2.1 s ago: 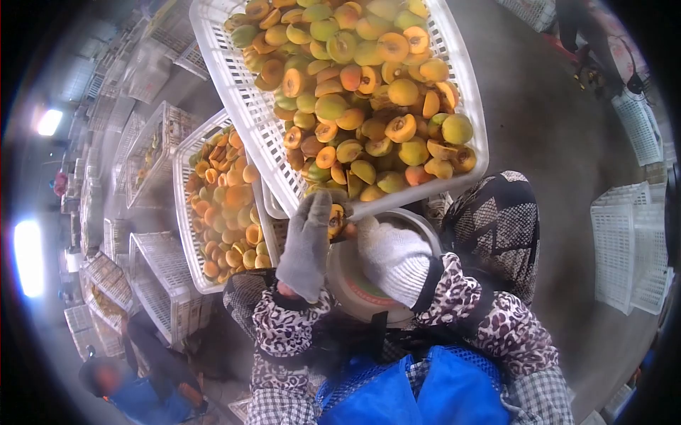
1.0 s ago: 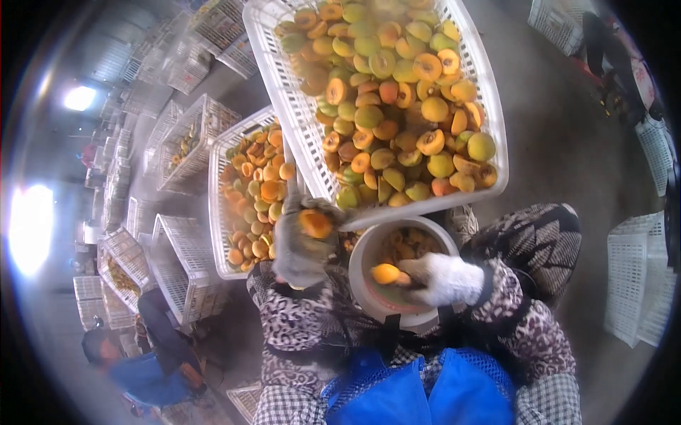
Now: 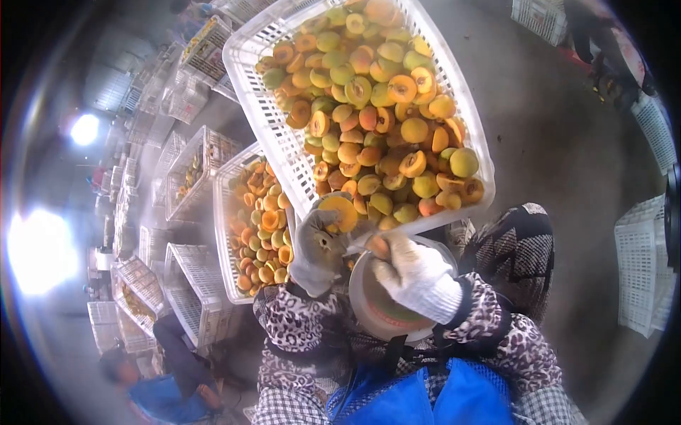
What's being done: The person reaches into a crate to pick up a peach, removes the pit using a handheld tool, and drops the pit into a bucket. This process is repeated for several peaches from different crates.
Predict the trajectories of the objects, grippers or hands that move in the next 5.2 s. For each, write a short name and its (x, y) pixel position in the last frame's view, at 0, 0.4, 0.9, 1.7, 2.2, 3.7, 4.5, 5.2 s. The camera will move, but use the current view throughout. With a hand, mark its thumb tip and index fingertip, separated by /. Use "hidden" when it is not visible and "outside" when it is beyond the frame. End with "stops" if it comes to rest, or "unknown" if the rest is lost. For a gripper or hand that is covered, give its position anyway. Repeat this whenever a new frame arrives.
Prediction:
wooden-handled pitting tool: (375, 243) (358, 252) (356, 265) (369, 275) (439, 287) (362, 258) (384, 288) (407, 246)
yellow peach half: (338, 214) (338, 237) (338, 248) (354, 254) hidden hidden hidden hidden
yellow-orange peach half: (318, 123) (318, 123) (318, 123) (318, 123) (318, 123) (343, 244) (331, 258) hidden
peach pit with orange flesh: hidden (342, 240) (341, 251) (358, 262) hidden hidden hidden hidden
peach pit with orange flesh: hidden hidden hidden hidden hidden (345, 245) (368, 288) hidden
left hand: (352, 225)/(343, 201) (313, 220)/(343, 213) (323, 222)/(348, 231) (359, 246)/(364, 236) (259, 211)/(258, 208) (349, 229)/(353, 225) (336, 242)/(338, 237) (308, 155)/(307, 137)
right hand: (381, 268)/(386, 245) (363, 274)/(369, 247) (354, 284)/(363, 272) (375, 296)/(369, 287) (442, 295)/(445, 286) (368, 274)/(376, 268) (394, 300)/(391, 289) (414, 266)/(415, 251)

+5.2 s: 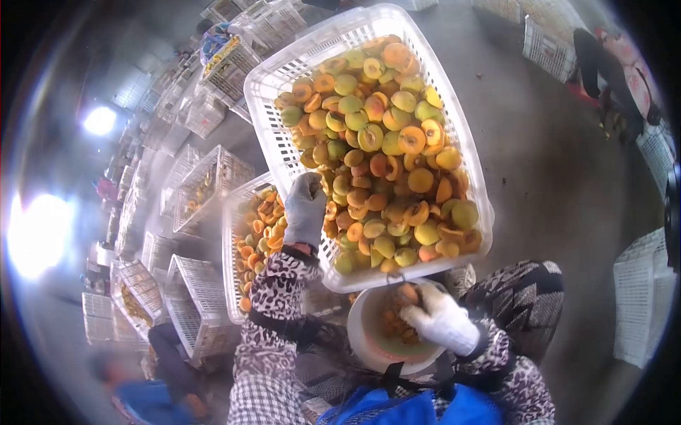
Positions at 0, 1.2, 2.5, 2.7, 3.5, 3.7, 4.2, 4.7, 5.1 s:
wooden-handled pitting tool: (404, 291) (362, 303) (367, 299) (368, 307) (365, 310) (365, 315) (387, 331) (412, 319) (391, 306)
yellow-green peach half: hidden (343, 279) (347, 288) (351, 289) (358, 293) (360, 298) (319, 300) hidden hidden
peach pit with yellow flesh: hidden (343, 281) (348, 288) (350, 291) (363, 315) (366, 319) (371, 329) hidden hidden
left hand: (319, 196)/(319, 178) (342, 270)/(341, 250) (334, 264)/(360, 264) (342, 267)/(360, 269) (366, 283)/(372, 281) (360, 281)/(368, 283) (310, 285)/(319, 282) (339, 245)/(338, 224) (340, 254)/(346, 245)
right hand: (409, 310)/(411, 296) (366, 320)/(373, 307) (367, 318)/(375, 303) (363, 323)/(369, 315) (363, 325)/(368, 332) (363, 335)/(368, 338) (388, 344)/(389, 331) (402, 333)/(416, 320) (385, 328)/(389, 307)

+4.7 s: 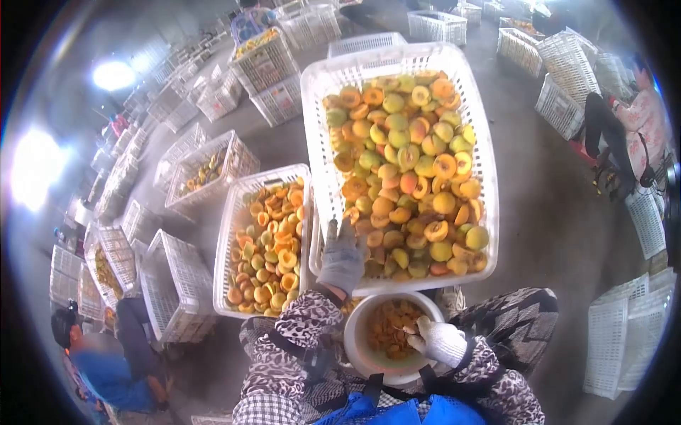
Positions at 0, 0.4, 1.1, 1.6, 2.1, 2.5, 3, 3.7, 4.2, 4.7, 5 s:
wooden-handled pitting tool: (419, 327) (417, 307) (386, 299) (381, 300) (384, 304) (380, 309) (378, 309) (398, 347) (384, 328) (391, 330) (414, 321)
orange peach half: (360, 254) (363, 255) (378, 285) (374, 289) (378, 287) (376, 293) (376, 293) (306, 287) hidden hidden hidden
peach pit with orange flesh: hidden (365, 257) (379, 285) (375, 289) hidden hidden hidden hidden (372, 325) (379, 325) (406, 317)
left hand: (361, 248)/(363, 228) (371, 255)/(373, 248) (364, 265)/(385, 268) (368, 270)/(379, 272) (373, 266)/(385, 276) (373, 268)/(384, 282) (374, 265)/(383, 281) (292, 269)/(301, 276) (291, 248)/(285, 235) (299, 209)/(292, 196) (275, 189)/(273, 185)
right hand: (409, 339)/(422, 329) (410, 327)/(413, 308) (384, 319)/(395, 310) (393, 309)/(396, 311) (384, 317)/(388, 307) (379, 322)/(386, 317) (374, 327)/(384, 319) (399, 351)/(395, 346) (385, 335)/(397, 327) (391, 335)/(404, 326) (416, 328)/(423, 318)

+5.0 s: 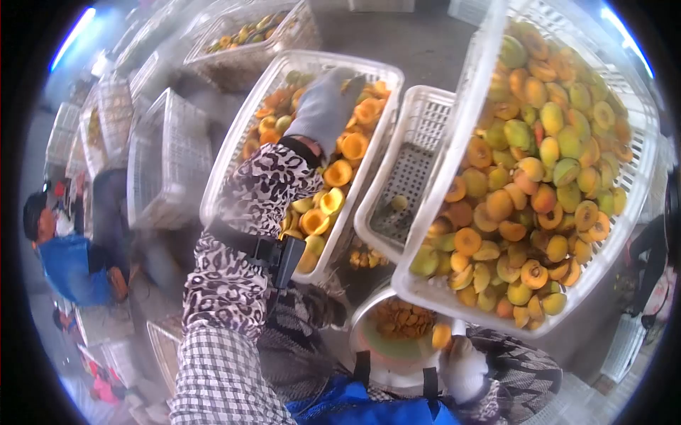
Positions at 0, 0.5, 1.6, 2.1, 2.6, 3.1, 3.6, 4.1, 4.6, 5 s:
wooden-handled pitting tool: (447, 345) hidden (603, 258) (619, 345) (537, 353) (455, 361) (431, 335) (434, 339) (427, 339) (437, 348)
large white crate of peach halves: (529, 175) (529, 175) (520, 155) (507, 169) stops
orange peach half: hidden hidden hidden hidden (477, 230) (445, 332) (437, 338) (448, 340) stops
peach pit with orange flesh: hidden hidden hidden hidden (477, 230) (445, 332) (438, 338) (450, 341) (446, 336) (436, 336)
left hand: (363, 90)/(360, 81) (371, 190)/(368, 177) (361, 181)/(370, 173) (476, 191)/(475, 159) (476, 213)/(484, 206) (439, 304)/(467, 299) (449, 299)/(455, 317) (459, 299)/(464, 322) (455, 297)/(458, 317) (464, 304)/(457, 325)
right hand: (446, 354)/(457, 348) (511, 362)/(518, 352) (596, 253)/(598, 244) (609, 342)/(614, 328) (521, 375)/(522, 350) (443, 382)/(462, 365) (424, 363)/(436, 346) (430, 361)/(432, 348) (421, 363)/(420, 349) (427, 375)/(422, 370)

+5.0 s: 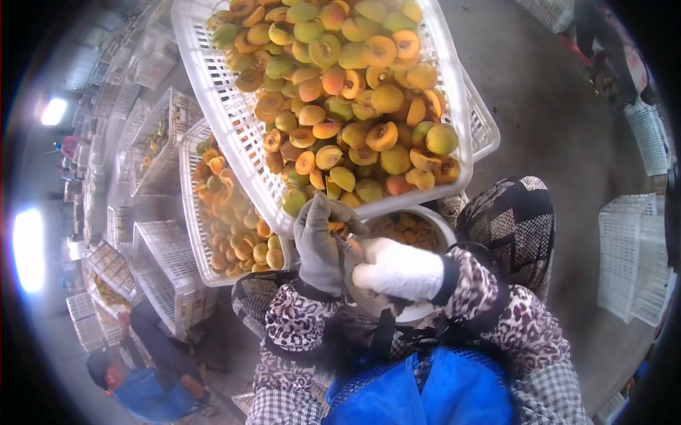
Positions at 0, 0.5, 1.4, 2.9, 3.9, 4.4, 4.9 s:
wooden-handled pitting tool: (351, 246) (425, 251) (422, 243) (333, 254) (339, 267) (413, 265) (426, 248)
green peach half: (295, 201) (295, 201) (295, 196) (313, 241) (333, 247) hidden hidden
peach pit with orange flesh: (374, 241) (406, 250) hidden hidden hidden hidden hidden
left hand: (316, 195)/(341, 216) (346, 232)/(352, 230) (298, 194)/(287, 186) (299, 218)/(321, 220) (332, 216)/(340, 224) (229, 242)/(229, 237) (250, 199)/(254, 182)
right hand: (356, 275)/(361, 275) (429, 261)/(423, 254) (433, 251)/(431, 244) (338, 279)/(345, 259) (349, 292)/(358, 295) (418, 274)/(423, 259) (437, 250)/(437, 245)

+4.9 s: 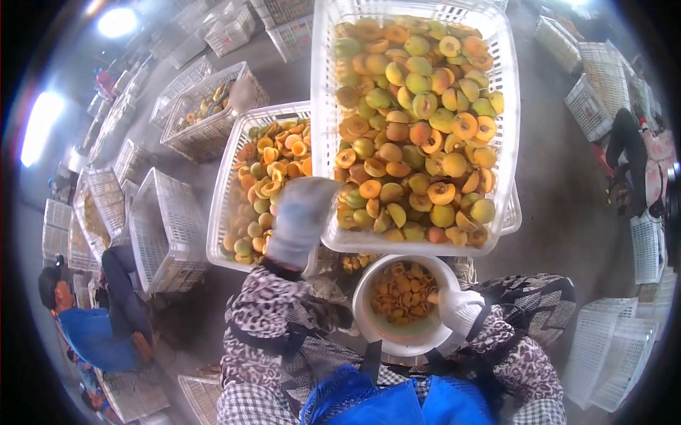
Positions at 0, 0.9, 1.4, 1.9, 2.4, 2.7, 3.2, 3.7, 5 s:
wooden-handled pitting tool: (434, 299) (401, 262) (381, 270) (383, 278) (397, 281) (395, 277) (409, 286) (411, 316) (415, 267)
orange peach half: hidden (392, 239) (373, 249) (376, 255) (388, 258) (400, 259) (400, 263) (384, 279) hidden
peach pit with orange flesh: hidden (395, 243) (374, 252) (384, 257) (394, 261) (400, 263) (398, 293) (396, 313) hidden
left hand: (322, 200)/(333, 187) (387, 216)/(400, 223) (360, 218)/(381, 239) (379, 238)/(385, 234) (381, 229)/(397, 247) (392, 232)/(408, 246) (395, 232)/(412, 251) (389, 256)/(391, 262) (398, 231)/(402, 230)
right hand: (444, 302)/(444, 298) (405, 288)/(408, 275) (385, 289)/(393, 278) (385, 301)/(384, 293) (395, 300)/(390, 299) (401, 294)/(406, 282) (412, 311)/(408, 316) (422, 328)/(423, 320) (410, 289)/(422, 267)

